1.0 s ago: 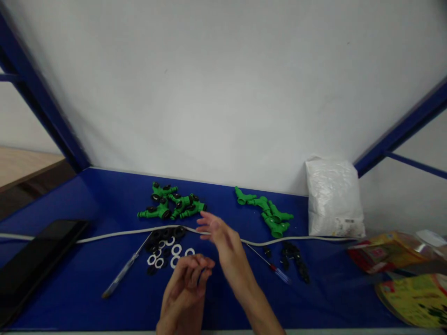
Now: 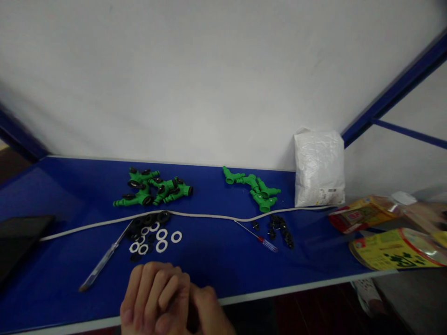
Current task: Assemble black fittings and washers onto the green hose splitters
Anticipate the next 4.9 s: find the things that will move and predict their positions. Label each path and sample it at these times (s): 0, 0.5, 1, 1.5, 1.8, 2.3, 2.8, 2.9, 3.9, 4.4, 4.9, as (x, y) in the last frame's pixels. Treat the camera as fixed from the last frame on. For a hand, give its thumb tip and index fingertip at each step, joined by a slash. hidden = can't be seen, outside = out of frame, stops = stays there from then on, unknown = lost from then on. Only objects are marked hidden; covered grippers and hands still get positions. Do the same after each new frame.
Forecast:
green hose splitter: (264, 202) (261, 200) (219, 229) (203, 245) (202, 245) (198, 242) (197, 238) (197, 238) (196, 244) stops
black valve knob: hidden hidden hidden hidden hidden (238, 227) (233, 229) (234, 229) (215, 240) (204, 246) (204, 247)
left hand: (154, 268)/(135, 313) (156, 263)/(147, 302) (228, 247)/(215, 222) (196, 233)/(208, 232) (208, 238)/(215, 245) (196, 232)/(200, 233) (206, 242)/(193, 226) (205, 242)/(194, 227) (192, 248)/(192, 236) (193, 247)/(192, 241) (193, 247)/(191, 242)
right hand: (145, 306)/(147, 311) (258, 205)/(257, 197) (214, 235)/(218, 213) (269, 230)/(270, 226) (267, 228)/(268, 227) (240, 233)/(238, 223) (239, 229)/(233, 228) (239, 230)/(232, 228) (215, 246)/(213, 238) (207, 252)/(194, 246) (207, 251)/(191, 249)

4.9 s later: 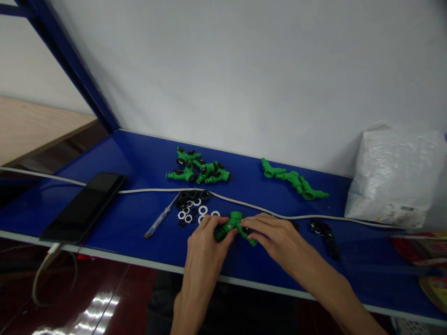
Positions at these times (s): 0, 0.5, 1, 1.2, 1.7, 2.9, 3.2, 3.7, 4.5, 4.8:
screwdriver with red and clear handle: (306, 241) (306, 241) (306, 241) (305, 239) (302, 233) (266, 214) (268, 212) hidden hidden hidden
left hand: (231, 227)/(228, 223) (231, 230)/(228, 226) (231, 228)/(229, 226) (231, 227)/(227, 225) (230, 225)/(228, 215) (232, 228)/(231, 208) (232, 226)/(230, 208) (231, 226)/(229, 207) (233, 230)/(234, 214) (231, 230)/(233, 216)
right hand: (247, 235)/(233, 228) (247, 234)/(236, 227) (246, 226)/(240, 226) (256, 231)/(257, 211) (305, 241)/(302, 235) (270, 220)/(265, 214) (270, 213)/(265, 214) (274, 214)/(247, 210) (269, 220)/(251, 218) (264, 220)/(260, 219)

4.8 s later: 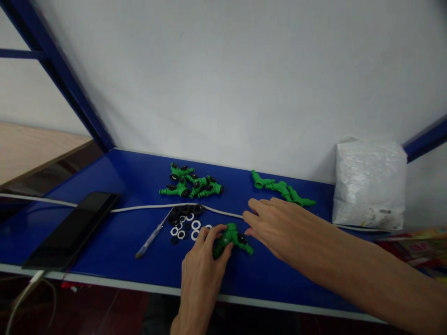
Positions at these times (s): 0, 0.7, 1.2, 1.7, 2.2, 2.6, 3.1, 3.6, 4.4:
right hand: (254, 232)/(250, 231) (270, 230)/(246, 229) (271, 234)/(246, 231) (269, 231)/(248, 230) (270, 231)/(245, 232) (259, 224)/(250, 226) (263, 234)/(252, 231) (258, 230)/(243, 227) (258, 235)/(241, 229)

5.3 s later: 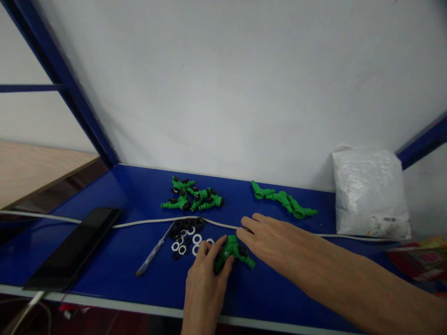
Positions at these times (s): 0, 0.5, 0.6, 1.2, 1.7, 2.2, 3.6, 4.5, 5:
black valve knob: hidden hidden hidden hidden hidden hidden (310, 234) (270, 248) (254, 250)
left hand: (227, 255)/(226, 238) (227, 256)/(227, 238) (227, 255)/(227, 238) (230, 254)/(227, 240) (227, 260)/(226, 242) (225, 261)/(227, 242) (226, 261)/(227, 243) (224, 262)/(226, 248) (227, 262)/(226, 249)
right hand: (255, 242)/(238, 241) (251, 238)/(250, 244) (254, 239)/(254, 242) (285, 269)/(284, 265) (300, 249)/(298, 244) (310, 251)/(308, 245) (314, 238)/(312, 231) (267, 255)/(272, 245) (252, 257)/(254, 248)

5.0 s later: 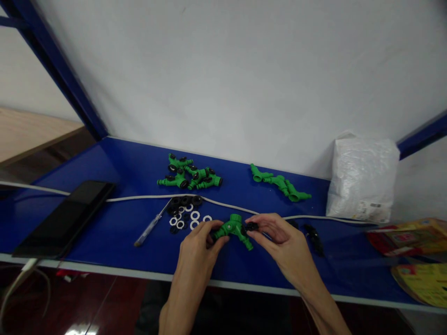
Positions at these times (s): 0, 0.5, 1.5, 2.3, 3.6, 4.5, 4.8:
green hose splitter: (235, 226) (230, 231) (224, 231) (234, 226) (236, 226) (233, 226) (232, 225)
black valve knob: (252, 226) hidden hidden (228, 226) (231, 226) (228, 227) (227, 226)
screwdriver with red and clear handle: hidden hidden hidden (281, 240) (255, 220) hidden hidden
right hand: (249, 233)/(251, 224) (239, 229)/(219, 228) (229, 229)/(226, 240) (284, 242)/(281, 241) (256, 219)/(250, 222) (244, 220)/(230, 214) (238, 221)/(233, 219)

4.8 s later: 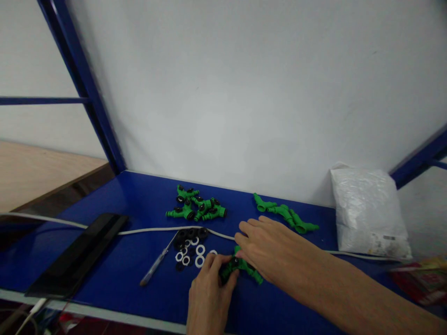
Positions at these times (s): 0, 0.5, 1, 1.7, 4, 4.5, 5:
left hand: (229, 271)/(232, 263) (231, 273)/(233, 266) (233, 272)/(231, 269) (224, 257)/(212, 283) (233, 271)/(232, 259) stops
right hand: (246, 256)/(240, 254) (251, 264)/(236, 261) (253, 258)/(235, 258) (240, 253)/(241, 253) unknown

